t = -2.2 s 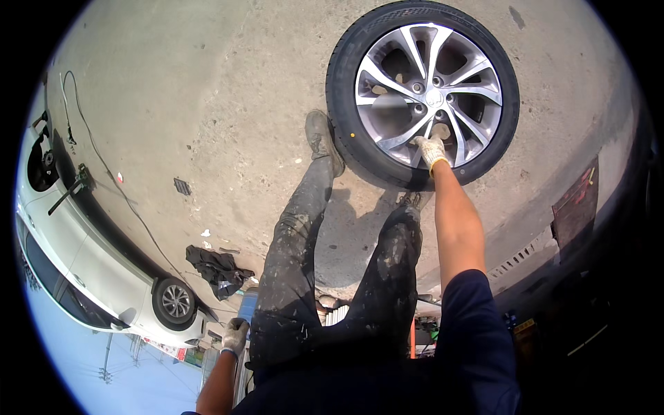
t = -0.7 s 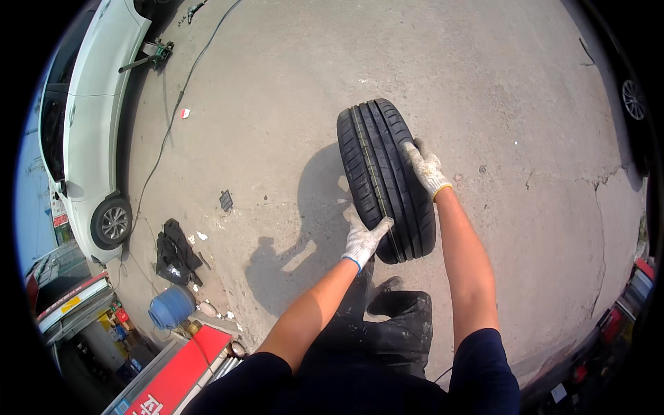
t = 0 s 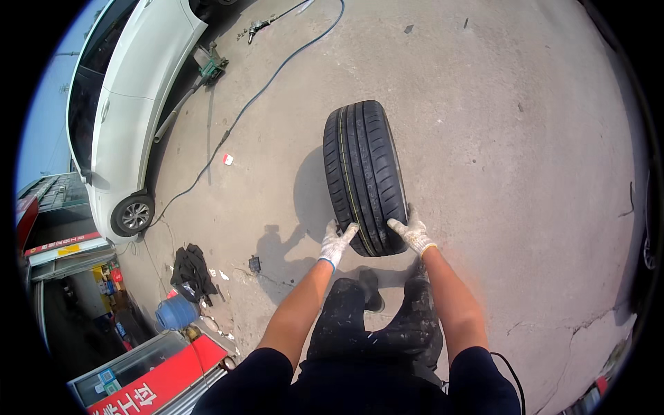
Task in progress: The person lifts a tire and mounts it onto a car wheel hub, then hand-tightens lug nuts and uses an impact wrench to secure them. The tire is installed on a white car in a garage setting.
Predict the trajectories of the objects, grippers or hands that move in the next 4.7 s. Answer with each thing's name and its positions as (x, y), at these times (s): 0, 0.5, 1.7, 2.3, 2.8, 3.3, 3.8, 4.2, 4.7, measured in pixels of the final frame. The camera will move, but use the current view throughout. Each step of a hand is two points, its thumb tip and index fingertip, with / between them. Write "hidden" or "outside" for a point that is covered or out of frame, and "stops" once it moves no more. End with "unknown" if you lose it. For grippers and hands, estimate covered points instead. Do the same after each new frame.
car wheel with black tire and alloy rim: (365, 178) (329, 41) outside outside outside outside outside outside outside
left hand: (358, 227)/(337, 221) (318, 63)/(302, 73) outside outside outside outside outside outside outside
right hand: (388, 223)/(412, 203) (345, 67)/(371, 56) outside outside outside outside outside outside outside

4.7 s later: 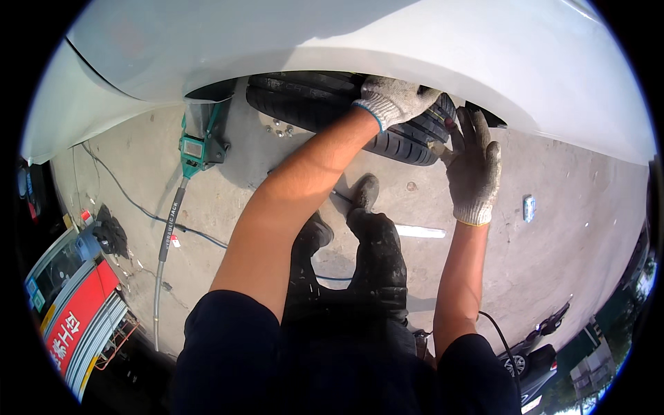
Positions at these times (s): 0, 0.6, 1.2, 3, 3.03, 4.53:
car wheel with black tire and alloy rim: (351, 114) (365, 116) (339, 128) (362, 99) (372, 101) (361, 96)
left hand: (440, 101)/(423, 76) (438, 86)/(420, 63) (349, 100)/(337, 75) (310, 136)/(311, 124) (313, 134)/(313, 122) (315, 106)/(316, 111)
right hand: (498, 144)/(472, 111) (476, 128)/(470, 78) (388, 139)/(434, 111) (450, 136)/(440, 124) (449, 132)/(440, 122) (470, 136)/(469, 124)

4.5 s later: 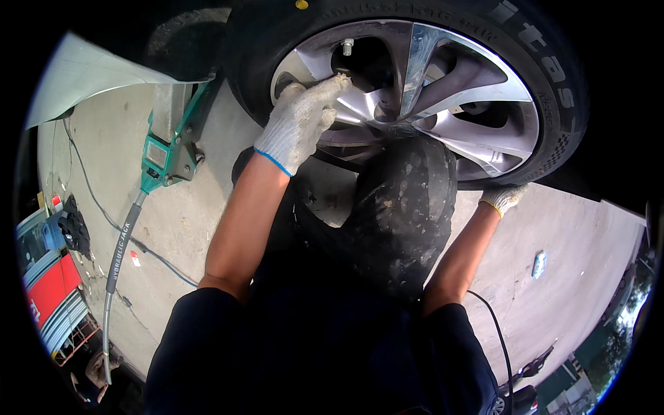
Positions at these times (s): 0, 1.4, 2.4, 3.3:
car wheel with black tire and alloy rim: (405, 91) (411, 110) (398, 85) (399, 78)
left hand: (342, 83)/(342, 92) (350, 65)/(355, 68) (322, 67)/(325, 68) (322, 69)/(324, 70)
right hand: (525, 169)/(521, 154) (534, 156)/(531, 138) (520, 148)/(516, 129) (517, 144)/(513, 128)

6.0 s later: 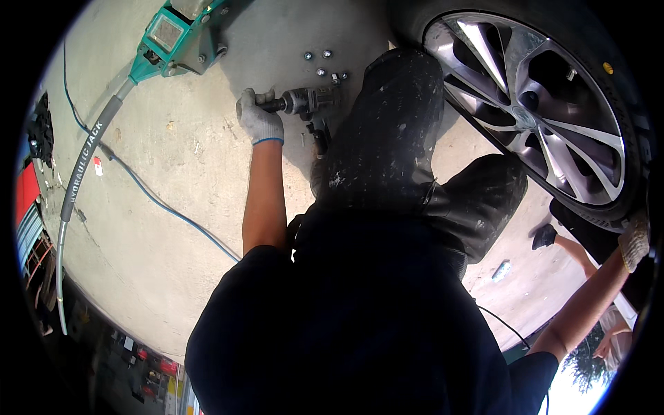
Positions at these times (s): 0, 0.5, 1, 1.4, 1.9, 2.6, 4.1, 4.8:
car wheel with black tire and alloy rim: hidden hidden hidden (524, 76) (541, 109) (541, 100) stops
pneumatic impact wrench: (309, 103) (263, 136) (247, 144) stops
deep metal socket: (272, 105) (235, 109) (256, 104) (281, 98) (333, 89) (478, 155) (517, 140) (516, 139)
chrome lug nut: (336, 79) (336, 79) hidden hidden hidden (556, 219) hidden hidden
left hand: (250, 90)/(255, 94) (238, 95)/(239, 105) (337, 74)/(330, 63) (319, 75)/(306, 66) (367, 59)/(366, 49) (528, 169)/(534, 148) (529, 132)/(517, 124) (524, 126)/(513, 134)

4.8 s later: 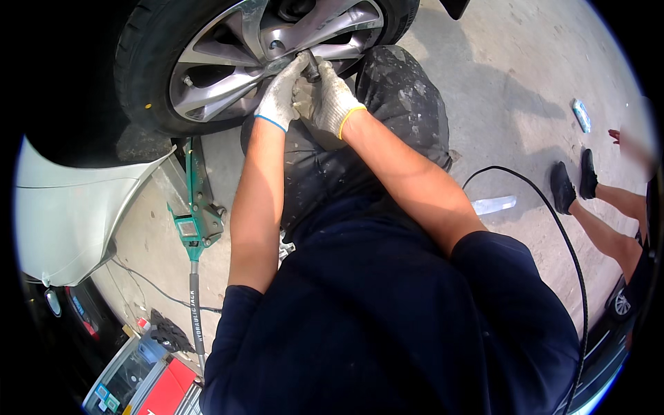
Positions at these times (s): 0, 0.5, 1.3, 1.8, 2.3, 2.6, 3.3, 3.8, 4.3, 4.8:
car wheel with black tire and alloy rim: (272, 54) (272, 54) (272, 54) (272, 54) (272, 54) (272, 54) (275, 52) (276, 52) (277, 49) (271, 79)
deep metal socket: (310, 67) (311, 67) (302, 63) (299, 68) (300, 60) (295, 69) (297, 66) (294, 69) (279, 69) (279, 69)
left hand: (305, 54)/(317, 64) (303, 57)/(314, 60) (304, 59)/(316, 63) (305, 58)/(312, 64) (285, 71)/(282, 70) (176, 70)/(156, 64) (141, 59)/(115, 66) (145, 52)/(117, 61) (120, 102)/(112, 106) (136, 115)/(131, 109)
right hand: (312, 70)/(302, 70) (324, 68)/(301, 71) (327, 70)/(309, 72) (315, 69)/(302, 74) (310, 67)/(299, 75) (319, 63)/(304, 78) (317, 64)/(305, 76) (322, 64)/(307, 74) (354, 29)/(359, 36) outside

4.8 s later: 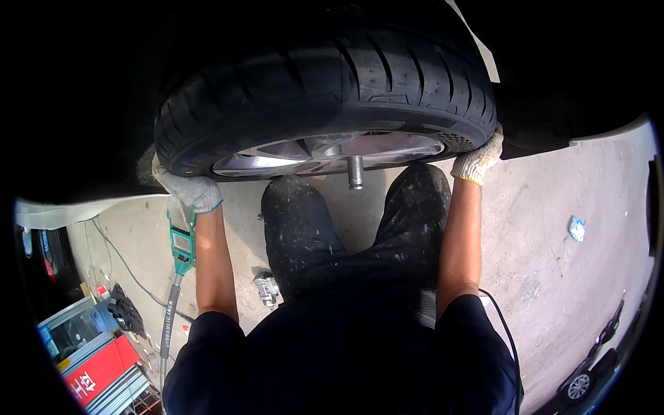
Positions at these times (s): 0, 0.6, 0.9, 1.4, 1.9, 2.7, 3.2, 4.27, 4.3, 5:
car wheel with black tire and alloy rim: (328, 122) (334, 86) (336, 98) hidden hidden hidden hidden (361, 108) stops
deep metal socket: (355, 172) (355, 172) (371, 163) (360, 171) (365, 173) (367, 163) (357, 182) hidden hidden (327, 181)
chrome lug nut: hidden hidden hidden hidden hidden hidden hidden (304, 193) (304, 193) (332, 162)
left hand: (184, 146)/(177, 132) (173, 149)/(176, 130) (198, 101)/(172, 87) unknown
right hand: (517, 81)/(505, 66) (437, 127)/(447, 121) (384, 115)/(371, 121) (381, 124)/(370, 133) (388, 124)/(367, 132) (382, 124)/(374, 132) (366, 131)/(364, 135) (367, 184)/(368, 176) (366, 187)/(368, 180) (355, 169)/(353, 166)

